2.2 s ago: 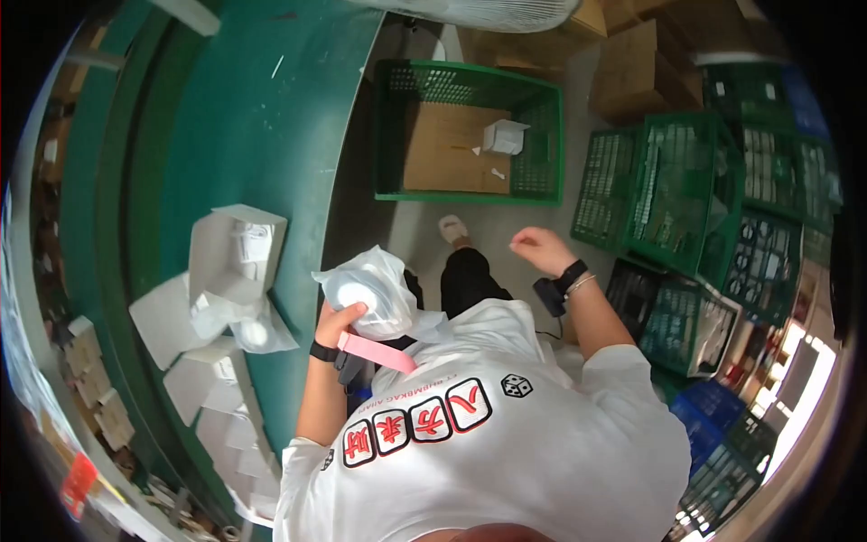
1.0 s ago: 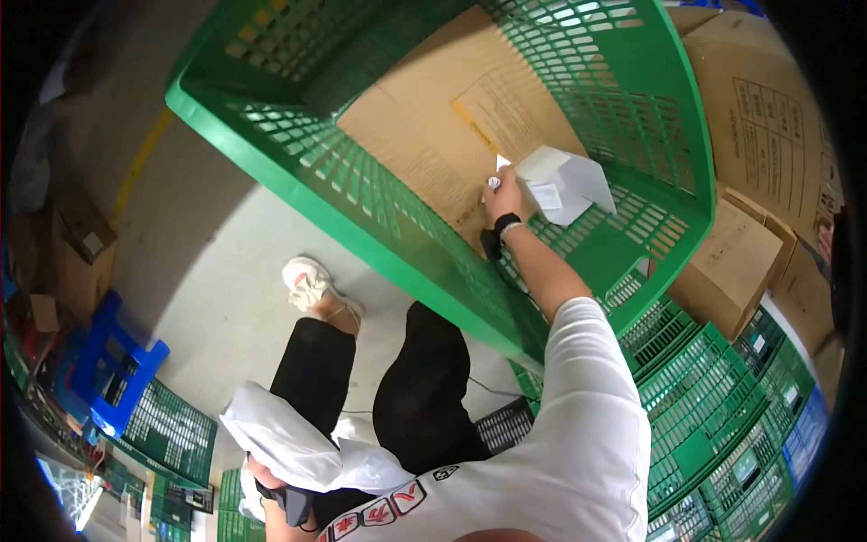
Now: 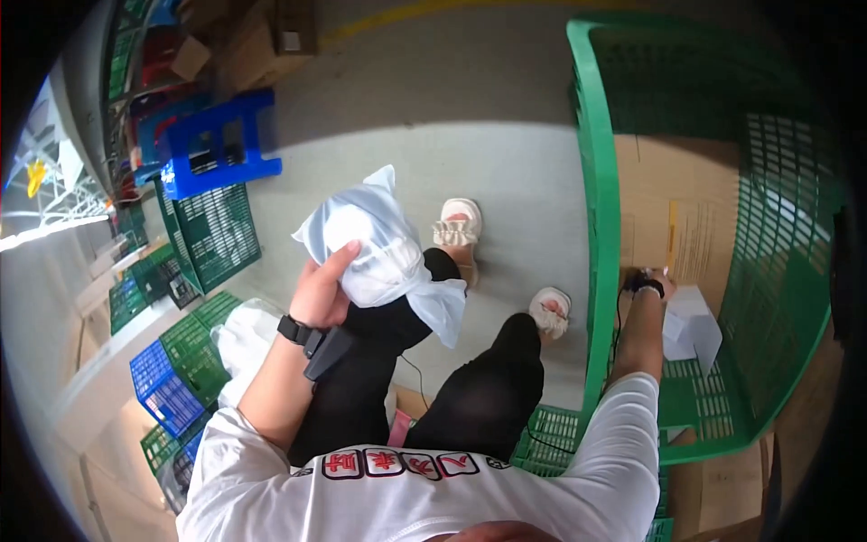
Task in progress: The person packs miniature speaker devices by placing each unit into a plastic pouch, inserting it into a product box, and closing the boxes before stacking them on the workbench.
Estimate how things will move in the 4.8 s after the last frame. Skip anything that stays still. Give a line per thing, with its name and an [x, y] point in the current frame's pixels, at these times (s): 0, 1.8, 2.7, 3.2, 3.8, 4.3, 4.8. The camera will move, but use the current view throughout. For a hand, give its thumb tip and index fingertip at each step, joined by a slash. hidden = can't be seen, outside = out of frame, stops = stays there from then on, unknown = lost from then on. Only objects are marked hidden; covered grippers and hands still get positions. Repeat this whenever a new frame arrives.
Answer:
miniature record-player speaker: [366, 248] [130, 371] hidden hidden hidden hidden hidden
translucent plastic pouch: [373, 251] [127, 391] hidden hidden hidden hidden hidden
open white product box: [691, 325] outside hidden hidden hidden hidden hidden
left hand: [353, 243]/[355, 227] [110, 370]/[121, 311] unknown
right hand: [664, 266]/[663, 271] [685, 520]/[689, 493] unknown

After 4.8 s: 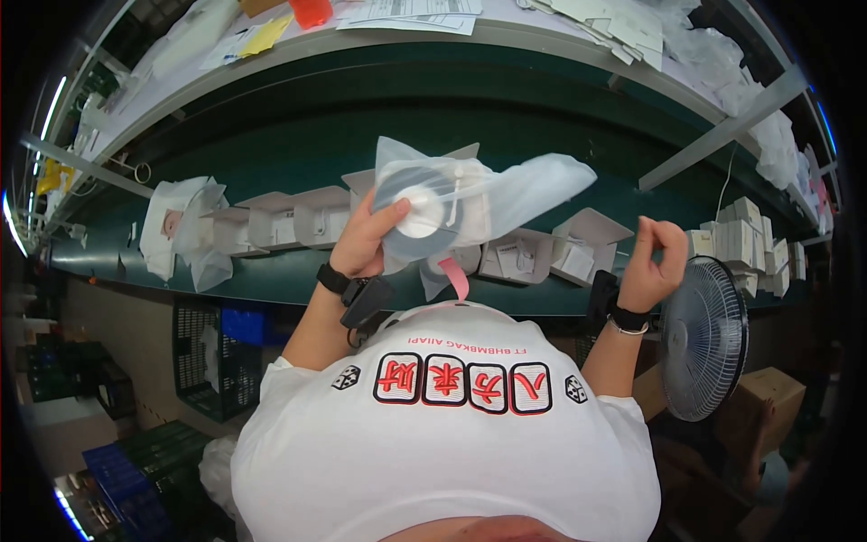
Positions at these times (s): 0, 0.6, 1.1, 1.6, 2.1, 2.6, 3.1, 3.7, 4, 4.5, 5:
miniature record-player speaker: [431, 206] [450, 218] [454, 234] [463, 265] [482, 268] [506, 249] [491, 245] [418, 213] [403, 224] [406, 254] [350, 297]
translucent plastic pouch: [467, 201] [496, 219] [487, 245] [477, 261] [434, 268] [358, 298] [376, 281] [300, 274] [300, 274] [300, 274] [343, 279]
small white round cap: hidden hidden hidden hidden hidden [501, 243] [486, 236] [414, 208] [406, 220] [416, 229] [479, 243]
left hand: [408, 204]/[415, 179] [420, 202]/[427, 185] [426, 217]/[435, 196] [434, 228]/[450, 223] [348, 234]/[362, 230] [303, 292]/[305, 289] [317, 274]/[303, 267] [384, 205]/[403, 191] [382, 214]/[395, 206] [376, 245]/[386, 232] [330, 298]/[340, 286]
right hand: [630, 224]/[639, 219] [584, 249]/[593, 222] [542, 285]/[531, 262] [507, 275]/[499, 252] [528, 260]/[513, 258] [543, 250]/[526, 249] [528, 252]/[510, 246] [460, 225]/[449, 221] [421, 223]/[418, 202] [425, 230]/[421, 223] [486, 238]/[482, 234]

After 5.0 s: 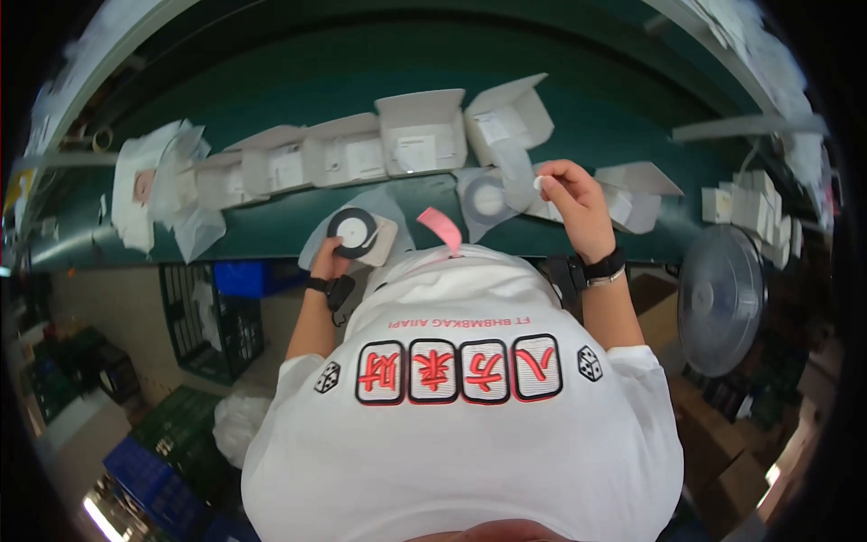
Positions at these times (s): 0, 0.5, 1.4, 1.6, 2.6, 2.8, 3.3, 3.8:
miniature record-player speaker: [362, 236] [476, 217] [566, 271] [560, 270] [561, 268] [560, 263] [508, 250] [424, 285]
translucent plastic pouch: [355, 217] [497, 165] [553, 244] [535, 244] [528, 243] [523, 238] [567, 210] [449, 223]
open white product box: hidden hidden [642, 137] [642, 137] [642, 137] [642, 137] [642, 137] [566, 38]
small white round cap: [540, 184] [632, 203] [580, 252] [577, 249] [574, 248] [570, 245] [496, 241] [407, 294]
left hand: [340, 239]/[348, 223] [444, 191]/[458, 175] [564, 219]/[552, 233] [559, 225]/[543, 235] [558, 224]/[549, 235] [556, 224]/[548, 232] [491, 241]/[498, 203] [398, 296]/[404, 246]
right hand: [550, 180]/[544, 174] [643, 206]/[638, 195] [588, 260]/[592, 252] [582, 259]/[588, 252] [587, 261]/[582, 253] [591, 264]/[577, 253] [644, 211]/[635, 175] [571, 58]/[585, 64]

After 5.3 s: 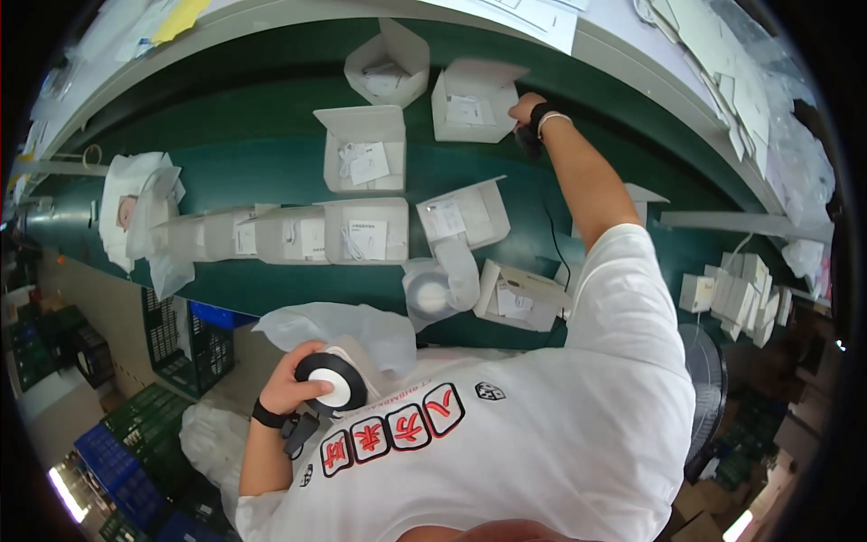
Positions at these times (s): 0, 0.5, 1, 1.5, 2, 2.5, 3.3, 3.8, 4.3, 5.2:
miniature record-player speaker: [341, 379] [354, 361] [344, 363] [325, 370] [343, 357] [374, 373] [437, 409] [419, 350] [396, 344] [506, 372]
translucent plastic pouch: [345, 329] [368, 310] [356, 311] [341, 323] [373, 312] [406, 327] [442, 364] [395, 302] [383, 283] [421, 364]
open white product box: [637, 206] [637, 206] [637, 206] [637, 206] [637, 206] [667, 245] [643, 264] stops
open white product box: [474, 102] [558, 186] [605, 213] stops
open white product box: [386, 68] [386, 68] [386, 68] [447, 86] [557, 202] [558, 217] stops
small white round cap: [328, 386] [337, 365] [330, 368] [314, 375] [329, 360] [358, 376] [427, 407] [405, 347] [379, 347] [529, 376]
left hand: [332, 392]/[333, 352] [333, 364]/[342, 323] [327, 367]/[332, 330] [313, 375]/[315, 345] [326, 356]/[337, 330] [356, 376]/[364, 349] [427, 406]/[427, 376] [394, 352]/[392, 316] [373, 355]/[369, 310] [434, 353]/[440, 330]
right hand: [500, 109]/[516, 115] [585, 207]/[594, 212] [558, 187]/[581, 195] [482, 103]/[490, 117] [564, 214]/[573, 223] [640, 221]/[655, 225] [645, 222]/[646, 229] [466, 384]/[453, 352] [431, 377]/[436, 327] [537, 416]/[505, 360]

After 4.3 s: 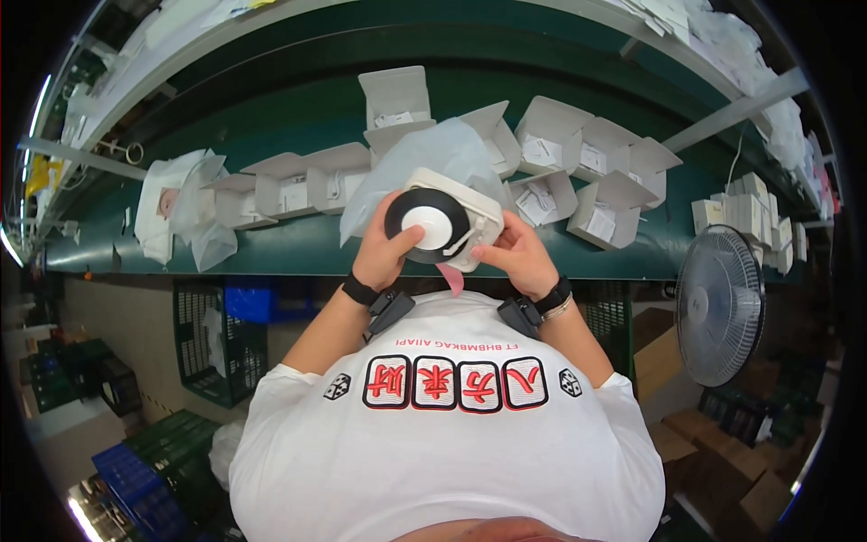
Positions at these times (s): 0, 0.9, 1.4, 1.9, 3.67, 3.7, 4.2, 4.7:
miniature record-player speaker: [442, 222] [545, 221] [566, 189] [583, 217] [559, 203] [559, 208] [589, 233] [579, 258]
translucent plastic pouch: [427, 160] [467, 235] [508, 209] [514, 215] [578, 227] [579, 231] [612, 237] [578, 262]
small white round cap: [427, 228] [567, 223] [587, 179] [576, 207] hidden hidden hidden hidden
left hand: [422, 229]/[416, 195] [478, 213]/[479, 202] [495, 245]/[501, 230] [491, 229]/[512, 205] [559, 169]/[559, 137] [559, 179]/[559, 151] [551, 237]/[574, 216] [541, 255]/[556, 271]
right hand: [478, 252]/[476, 210] [587, 259]/[542, 222] [598, 226]/[563, 197] [612, 241]/[592, 219] [600, 229]/[582, 211] [606, 231]/[587, 213] [592, 285]/[588, 256] [649, 263]/[641, 271]

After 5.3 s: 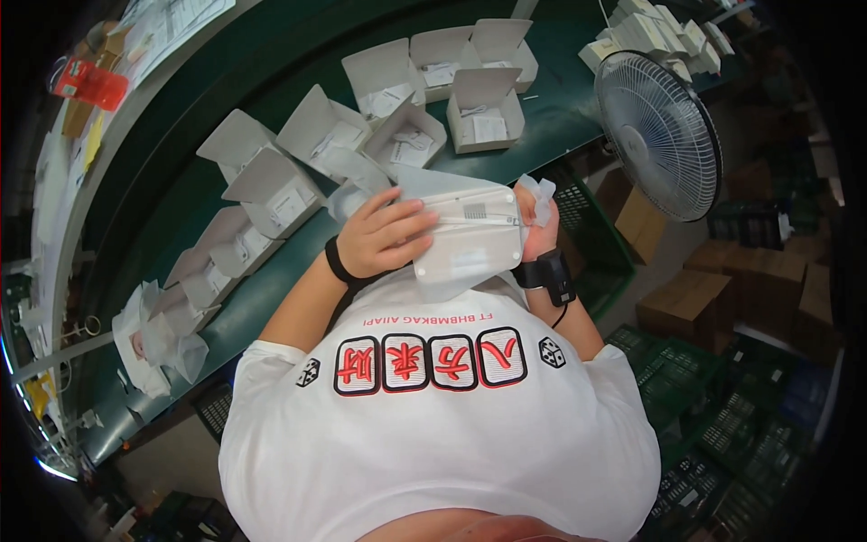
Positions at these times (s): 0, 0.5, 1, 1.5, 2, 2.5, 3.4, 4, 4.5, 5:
miniature record-player speaker: [463, 233] [499, 196] [537, 195] [539, 199] [531, 197] [550, 211] [493, 198] [505, 157] [478, 152] [551, 168]
translucent plastic pouch: [461, 228] [502, 196] [533, 190] [537, 195] [530, 193] [548, 208] [493, 197] [505, 154] [477, 150] [549, 165]
open white product box: [485, 112] [485, 112] [479, 115] [478, 150] [480, 155] [480, 145] [480, 145] [468, 143] [468, 150] [472, 159]
white paper leaflet: [489, 129] [489, 129] [489, 129] [485, 162] [488, 162] [480, 156] [435, 152] [469, 138] [466, 143] [462, 148]
left hand: [415, 238]/[427, 238] [477, 213]/[487, 173] [496, 150]/[484, 144] [481, 155]/[469, 155] [478, 157]/[472, 149] [459, 146]/[460, 144] [413, 143]/[416, 145] [443, 154]/[439, 135] [439, 169]/[437, 155] [456, 172]/[454, 166]
right hand: [543, 183]/[541, 210] [531, 196]/[515, 178] [547, 208]/[542, 193] [551, 210]/[543, 196] [550, 211]/[534, 187] [562, 228]/[550, 202] [513, 210]/[507, 191] [523, 177]/[524, 158] [494, 160]/[491, 129] [572, 163]/[560, 145]

